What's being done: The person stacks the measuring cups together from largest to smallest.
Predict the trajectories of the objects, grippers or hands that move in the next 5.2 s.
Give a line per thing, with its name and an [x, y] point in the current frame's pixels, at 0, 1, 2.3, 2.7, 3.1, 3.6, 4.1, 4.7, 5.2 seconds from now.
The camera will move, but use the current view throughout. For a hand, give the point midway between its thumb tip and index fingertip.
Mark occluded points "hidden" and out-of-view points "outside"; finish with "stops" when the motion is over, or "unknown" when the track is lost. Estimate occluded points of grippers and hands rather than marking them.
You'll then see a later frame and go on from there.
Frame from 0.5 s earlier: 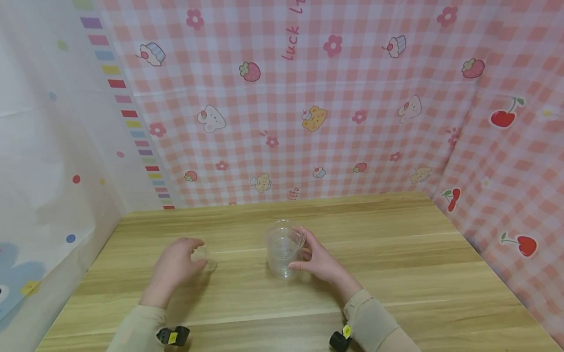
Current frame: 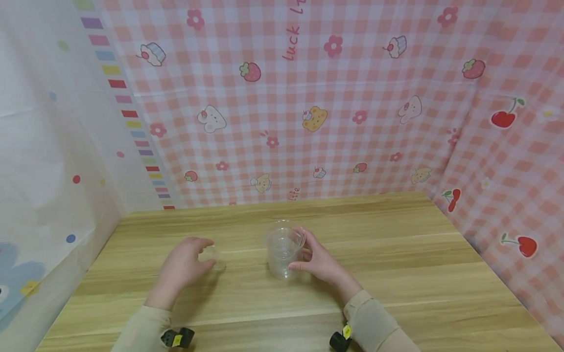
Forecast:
small clear plastic measuring cup: [211, 257] [220, 252] [231, 240] [235, 235] [240, 232] [246, 225] [254, 221] [263, 222] [271, 227]
left hand: [215, 248] [226, 245] [238, 232] [243, 229] [245, 226] [250, 219] [257, 214] [266, 217] [273, 221]

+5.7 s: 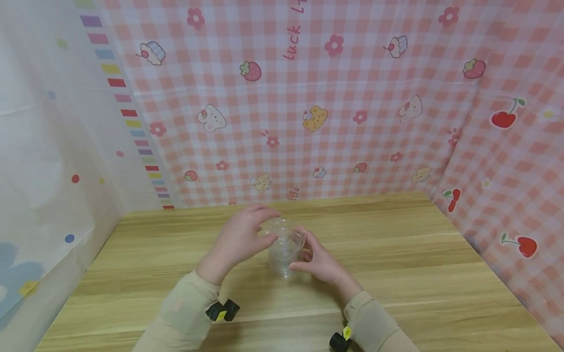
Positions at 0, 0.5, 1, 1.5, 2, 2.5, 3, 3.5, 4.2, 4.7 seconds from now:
small clear plastic measuring cup: [276, 230] [280, 232] [282, 234] [282, 236] [284, 237] [286, 238] [287, 240] [288, 242] stops
left hand: [278, 224] [281, 226] [284, 229] [284, 230] [285, 231] [287, 234] [288, 236] [291, 239] stops

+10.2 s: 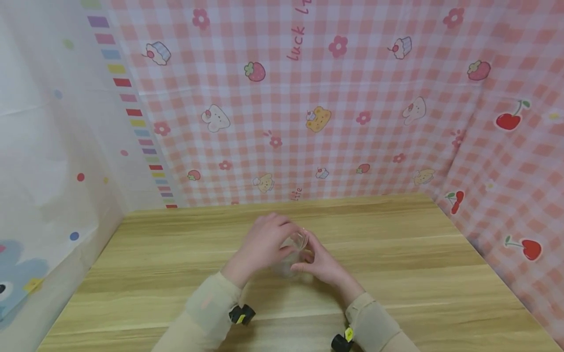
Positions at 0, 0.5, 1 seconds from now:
left hand: [295, 237] [282, 231] [269, 231]

